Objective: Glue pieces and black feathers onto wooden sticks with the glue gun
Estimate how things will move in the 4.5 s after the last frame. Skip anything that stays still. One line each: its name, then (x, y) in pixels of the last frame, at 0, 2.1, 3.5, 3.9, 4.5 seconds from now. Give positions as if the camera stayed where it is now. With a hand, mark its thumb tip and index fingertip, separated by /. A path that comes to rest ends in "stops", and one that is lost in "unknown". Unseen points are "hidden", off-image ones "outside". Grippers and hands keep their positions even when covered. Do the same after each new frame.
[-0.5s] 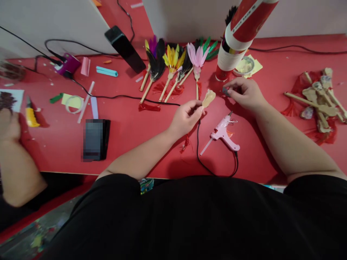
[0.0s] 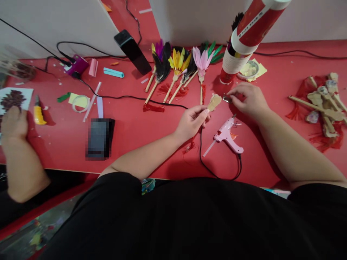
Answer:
wooden stick with paddle head: (211, 106) (220, 112) (222, 117) stops
pink glue gun: (227, 134) (245, 124) hidden hidden (257, 125)
left hand: (213, 108)/(212, 113) (218, 116)/(217, 129) (216, 122)/(213, 133) stops
right hand: (227, 98)/(228, 98) (227, 128)/(236, 132) unknown

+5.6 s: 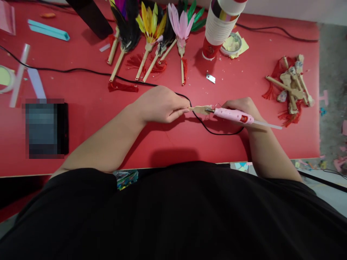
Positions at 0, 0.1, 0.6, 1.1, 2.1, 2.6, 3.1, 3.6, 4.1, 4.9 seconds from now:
wooden stick with paddle head: (195, 109) (195, 109) (195, 107) (202, 103) (197, 107) (197, 105) (198, 104) (196, 96) (199, 101) (197, 99)
pink glue gun: (233, 116) (233, 116) (234, 113) (237, 114) (231, 112) (231, 111) (245, 93) (232, 101) (225, 112) (224, 111)
left hand: (187, 113)/(177, 114) (187, 113)/(177, 114) (188, 111)/(178, 112) (194, 107)/(190, 110) (193, 109)/(187, 115) (193, 107)/(187, 111) (194, 106)/(186, 110) (193, 101)/(189, 109) (195, 104)/(191, 112) (195, 102)/(189, 108)
right hand: (220, 113)/(222, 115) (220, 114)/(222, 115) (223, 113)/(222, 114) (226, 110)/(227, 111) (221, 113)/(225, 116) (222, 111)/(227, 114) (232, 99)/(230, 101) (221, 104)/(228, 107) (223, 113)/(228, 115) (221, 116)/(229, 113)

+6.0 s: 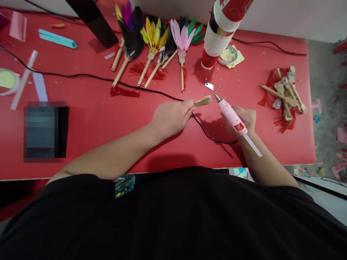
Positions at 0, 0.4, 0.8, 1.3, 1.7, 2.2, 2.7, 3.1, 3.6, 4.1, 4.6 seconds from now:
wooden stick with paddle head: (197, 103) (197, 104) (198, 101) (200, 105) (199, 106) (199, 108) (191, 120) (192, 117) (195, 110) (189, 98) (173, 86)
pink glue gun: (232, 117) (224, 119) (229, 113) (221, 122) (220, 120) (226, 121) (223, 130) (225, 127) (245, 102) (201, 109) (191, 98)
left hand: (193, 108)/(188, 110) (194, 108)/(189, 112) (194, 107)/(191, 111) (196, 109)/(194, 117) (195, 110)/(192, 118) (194, 112)/(190, 116) (184, 122)/(181, 124) (184, 119)/(180, 121) (188, 113)/(183, 115) (208, 113)/(193, 108) (194, 95)/(183, 95)
right hand: (223, 115)/(229, 121) (223, 121)/(225, 122) (225, 118)/(231, 120) (221, 121)/(220, 122) (219, 123)/(226, 123) (224, 123)/(229, 122) (213, 131)/(222, 131) (219, 129)/(223, 127) (232, 100)/(242, 109) (206, 122)/(206, 105) (210, 87)/(216, 87)

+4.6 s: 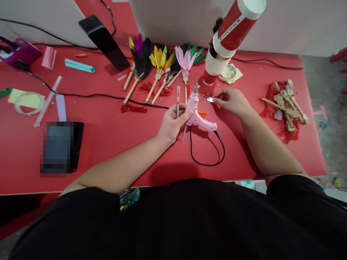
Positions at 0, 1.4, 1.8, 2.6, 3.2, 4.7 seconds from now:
wooden stick with paddle head: (178, 103) (187, 105) (190, 107) stops
pink glue gun: (194, 113) (200, 121) (201, 123) stops
small metal blade: (210, 99) (211, 100) (220, 87) (244, 71) (230, 71) (231, 68)
left hand: (197, 111)/(186, 110) (201, 117)/(195, 116) (202, 119)/(195, 121) (202, 119)/(195, 120) (204, 122)/(194, 122) (204, 123)/(195, 122)
right hand: (211, 100)/(217, 101) (208, 101)/(215, 102) (216, 90)/(221, 93) (240, 75)/(247, 80) (228, 76)/(234, 74) (227, 70)/(240, 71)

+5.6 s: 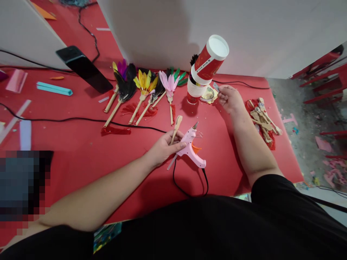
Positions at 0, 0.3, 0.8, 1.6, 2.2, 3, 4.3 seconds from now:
small metal blade: (216, 87) (215, 87) (202, 118) (199, 121) (208, 106) (202, 116) (196, 121)
left hand: (189, 144)/(181, 142) (189, 144)/(181, 141) (188, 143)/(178, 138) (186, 138)/(181, 136) (189, 143)/(181, 141) (191, 144)/(177, 140) (185, 136)/(186, 143)
right hand: (213, 88)/(221, 90) (212, 87)/(220, 88) (202, 123)/(208, 120) (199, 123)/(203, 121) (206, 109)/(210, 112) (200, 119)/(207, 120) (193, 124)/(201, 122)

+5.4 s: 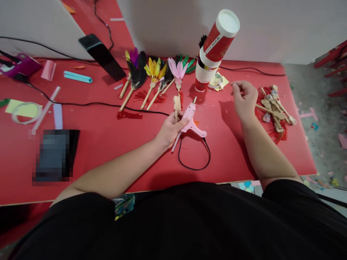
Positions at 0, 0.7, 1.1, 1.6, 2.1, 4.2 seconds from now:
wooden stick with paddle head: (177, 112) (180, 108) (186, 113) (186, 113) (187, 114) (184, 113)
pink glue gun: (189, 119) (223, 102) (210, 119) (214, 113) (212, 115) (220, 113)
left hand: (192, 118)/(181, 117) (182, 113)/(185, 114) (188, 115)/(190, 124) (188, 116)/(190, 126) (189, 116)/(190, 129) (187, 117)/(189, 129)
right hand: (230, 85)/(228, 87) (211, 113)/(208, 111) (201, 124)/(200, 125) (201, 121)/(200, 123) (198, 121)/(201, 124) (201, 115)/(204, 119)

